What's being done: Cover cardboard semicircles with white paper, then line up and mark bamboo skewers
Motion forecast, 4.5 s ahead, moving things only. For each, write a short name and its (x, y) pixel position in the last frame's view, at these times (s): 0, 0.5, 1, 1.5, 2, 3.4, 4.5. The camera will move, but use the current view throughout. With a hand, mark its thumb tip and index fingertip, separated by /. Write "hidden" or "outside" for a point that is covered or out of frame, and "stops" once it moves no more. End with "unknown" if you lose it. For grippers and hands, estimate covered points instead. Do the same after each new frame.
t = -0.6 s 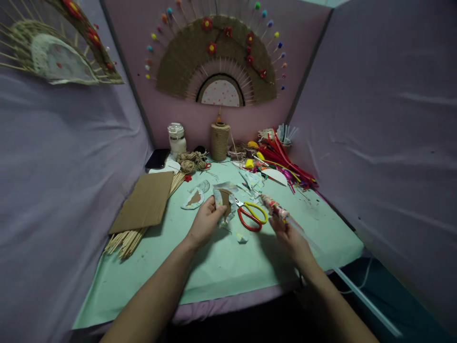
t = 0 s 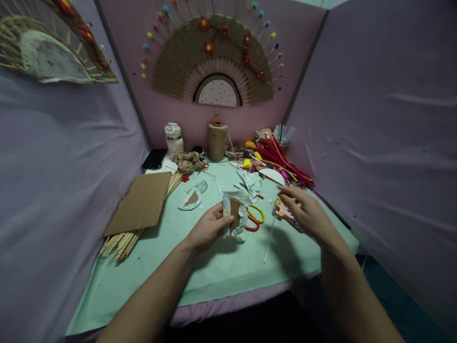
paper-covered cardboard semicircle: (235, 212) (239, 216) (239, 221) (239, 218) (239, 223) (237, 216) (241, 218)
left hand: (239, 216)/(238, 207) (242, 222)/(247, 214) (244, 225)/(247, 215) (242, 222)/(242, 215) (245, 224)/(245, 222) (239, 215)/(239, 211) (238, 223)/(241, 224)
right hand: (281, 198)/(276, 191) (243, 198)/(237, 197) (242, 204)/(235, 206) (257, 203)/(244, 198) (238, 205)/(235, 207) (246, 201)/(244, 208) (240, 202)/(236, 210)

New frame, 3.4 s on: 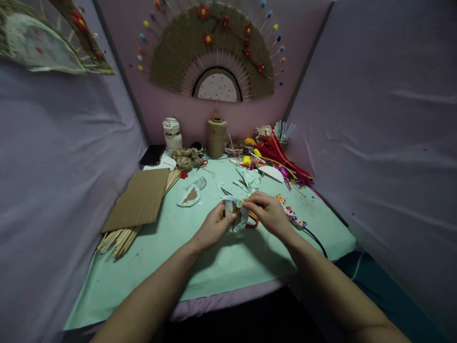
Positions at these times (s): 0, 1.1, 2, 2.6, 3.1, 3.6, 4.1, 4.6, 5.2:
paper-covered cardboard semicircle: (236, 212) (240, 215) (235, 223) (233, 223) (231, 219) (229, 218) (234, 220) (231, 195) (221, 200)
left hand: (238, 212)/(238, 208) (237, 219)/(240, 221) (236, 210)/(237, 215) (234, 207)/(231, 217) (232, 205)/(227, 216) (230, 201)/(229, 208) (236, 208)/(234, 214) (242, 215)/(238, 199) (226, 198)/(226, 195)
right hand: (245, 198)/(243, 205) (238, 198)/(235, 207) (237, 205)/(236, 207) (238, 207)/(238, 211) (240, 207)/(241, 214) (239, 202)/(239, 213) (241, 204)/(237, 210) (247, 194)/(245, 200) (239, 204)/(238, 207)

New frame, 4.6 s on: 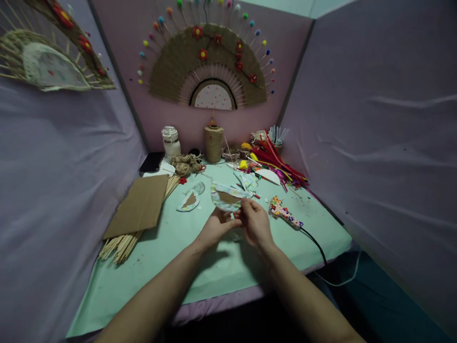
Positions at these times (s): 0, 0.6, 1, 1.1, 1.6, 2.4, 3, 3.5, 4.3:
paper-covered cardboard semicircle: (228, 198) (219, 204) (216, 203) (212, 201) (203, 196) (201, 198) (208, 200) (210, 202) (207, 199)
red and yellow handled scissors: (237, 206) (237, 206) (237, 206) (237, 206) (239, 207) (245, 212) (244, 214) (247, 217) (250, 209)
left hand: (239, 217)/(235, 202) (224, 201)/(224, 199) (220, 204)/(221, 203) (219, 205)/(219, 202) (212, 201)/(209, 196) (209, 200)/(209, 195) (215, 205)/(215, 200) (218, 208)/(218, 201) (214, 203)/(215, 196)
right hand: (243, 197)/(242, 203) (236, 206)/(236, 209) (286, 215)/(287, 213) (286, 214)/(285, 211) (244, 217)/(247, 215) (246, 229)/(247, 210) (247, 227)/(249, 212) (249, 229)/(254, 218) (246, 220)/(252, 210)

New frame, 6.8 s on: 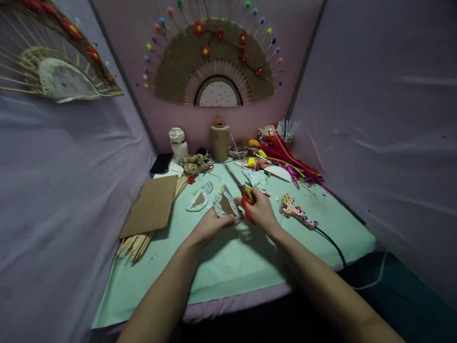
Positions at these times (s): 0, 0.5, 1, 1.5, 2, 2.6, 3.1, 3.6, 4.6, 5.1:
paper-covered cardboard semicircle: (226, 204) (227, 204) (221, 201) (236, 204) (230, 220) (226, 211) (232, 219) (228, 216) (227, 212) (231, 219)
red and yellow handled scissors: (243, 191) (251, 193) (258, 186) (263, 181) (265, 198) (242, 201) (240, 200) (240, 200) (245, 202) (271, 213)
left hand: (239, 218)/(240, 207) (229, 200)/(236, 201) (224, 196)/(230, 196) (210, 191)/(230, 197) (235, 215)/(236, 210) (232, 205)/(230, 197) (241, 214)/(236, 208) (234, 206)/(233, 200) (224, 206)/(231, 196) (228, 212)/(236, 207)
right hand: (238, 197)/(248, 199) (239, 202)/(245, 200) (248, 192)/(255, 194) (249, 200)/(259, 196) (255, 216)/(264, 209) (251, 208)/(250, 206) (242, 207)/(237, 207) (238, 213)/(230, 203) (255, 212)/(257, 209) (275, 224)/(274, 210)

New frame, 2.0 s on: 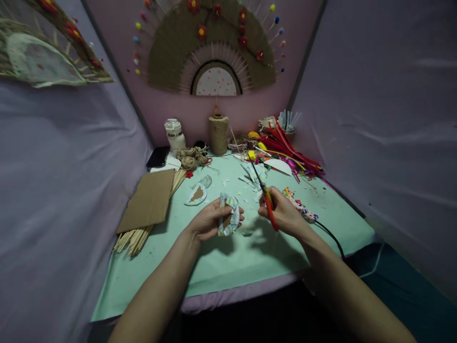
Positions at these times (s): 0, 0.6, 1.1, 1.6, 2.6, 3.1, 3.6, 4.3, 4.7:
paper-covered cardboard semicircle: (228, 214) (225, 205) (231, 213) (226, 210) (226, 207) (229, 213) (232, 221) (225, 211) (222, 210)
red and yellow handled scissors: (265, 191) (241, 194) (239, 194) (239, 194) (244, 196) (271, 206) (269, 212) (259, 186) (254, 192)
left hand: (234, 210)/(235, 204) (231, 200)/(228, 191) (240, 208)/(235, 202) (232, 200)/(231, 194) (222, 200)/(229, 189) (226, 206)/(234, 201) (231, 213)/(244, 204) (225, 202)/(232, 195) (224, 198)/(224, 193)
right hand: (255, 210)/(264, 203) (250, 202)/(249, 199) (241, 201)/(235, 201) (236, 207)/(229, 197) (254, 206)/(257, 203) (274, 218)/(274, 204) (275, 218)/(275, 208) (259, 198)/(266, 199) (253, 203)/(259, 196)

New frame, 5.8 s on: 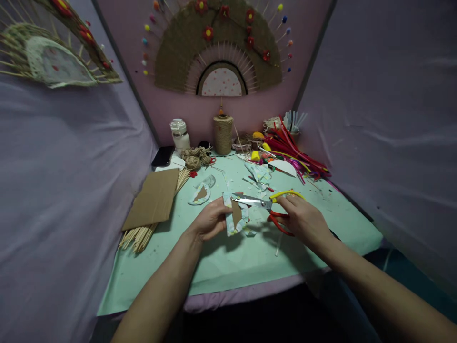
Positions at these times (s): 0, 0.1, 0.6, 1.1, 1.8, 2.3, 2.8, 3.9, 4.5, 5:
paper-covered cardboard semicircle: (236, 214) (236, 215) (236, 216) (229, 212) (233, 218) (234, 222) (232, 213) (230, 204) (233, 206) (236, 207)
red and yellow handled scissors: (268, 205) (268, 205) (270, 208) (262, 197) (269, 209) (268, 212) (263, 189) (243, 193) stops
left hand: (234, 211)/(242, 195) (235, 212)/(243, 197) (235, 212)/(245, 198) (228, 198)/(232, 192) (226, 196)/(244, 196) (228, 197)/(246, 202) (222, 191)/(238, 193) (219, 188)/(228, 189) (225, 191)/(233, 192) (233, 196)/(227, 197)
right hand: (273, 212)/(276, 205) (275, 211)/(277, 207) (275, 213)/(280, 210) (261, 207)/(266, 200) (270, 215)/(276, 207) (273, 215)/(278, 210) (261, 200)/(270, 201) (236, 195)/(233, 201) (238, 197)/(235, 201) (235, 202)/(235, 198)

